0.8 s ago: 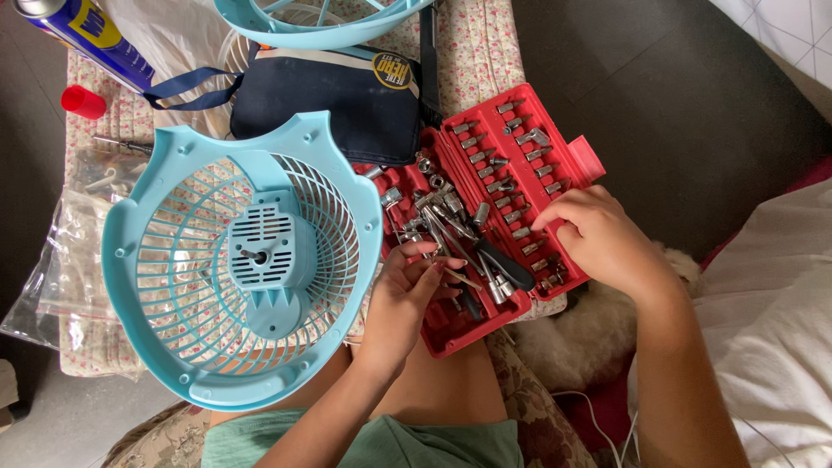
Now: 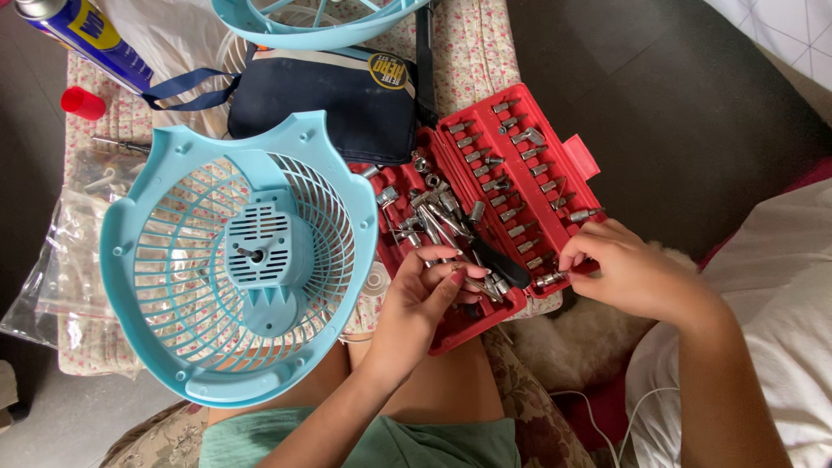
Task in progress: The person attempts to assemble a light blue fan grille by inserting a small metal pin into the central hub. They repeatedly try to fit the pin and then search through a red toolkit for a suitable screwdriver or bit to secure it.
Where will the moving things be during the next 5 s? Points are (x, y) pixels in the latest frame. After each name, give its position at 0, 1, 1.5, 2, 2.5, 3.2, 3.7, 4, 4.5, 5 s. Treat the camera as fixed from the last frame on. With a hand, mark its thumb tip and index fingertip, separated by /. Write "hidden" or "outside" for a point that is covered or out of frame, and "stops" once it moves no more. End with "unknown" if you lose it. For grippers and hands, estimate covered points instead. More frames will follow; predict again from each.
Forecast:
thin metal hex key: (465, 279) (484, 286) (518, 382) (485, 389) (470, 311) (475, 312) (443, 316) (296, 285) (307, 311) (332, 317)
small metal screwdriver bit socket: (550, 278) (551, 268) (518, 309) (491, 325) (569, 263) (551, 284) stops
left hand: (454, 274)/(456, 256) (471, 284)/(474, 272) (488, 336)/(492, 315) (465, 340)/(467, 325) (450, 287)/(454, 268) (457, 290)/(460, 273) (426, 309)/(437, 293) (284, 289)/(277, 272) (210, 304)/(196, 288) (199, 307)/(178, 285)
right hand: (565, 283)/(567, 267) (571, 275)/(566, 261) (538, 313)/(537, 288) (526, 319)/(532, 296) (584, 265)/(580, 248) (565, 259)/(564, 247) (466, 313)/(456, 287) (313, 317)/(315, 266) (308, 312)/(302, 295) (337, 318)/(337, 310)

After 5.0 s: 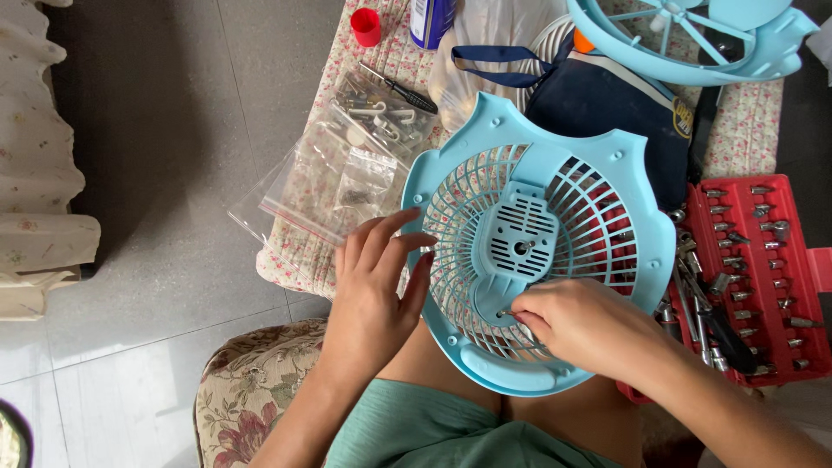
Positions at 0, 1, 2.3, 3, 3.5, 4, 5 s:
thin metal hex key: (511, 316) (499, 312) (497, 278) (494, 281) (483, 283) (471, 299) (502, 275)
left hand: (427, 265)/(425, 236) (420, 258)/(405, 215) (478, 292)/(457, 288) (439, 234)/(420, 195) (426, 236)/(410, 194) (420, 236)/(407, 191) (488, 290)/(478, 271)
right hand: (522, 320)/(514, 311) (529, 326)/(518, 316) (504, 263)/(492, 268) (498, 303)/(511, 301) (497, 302)/(512, 304) (516, 312)/(504, 301) (517, 285)/(523, 272)

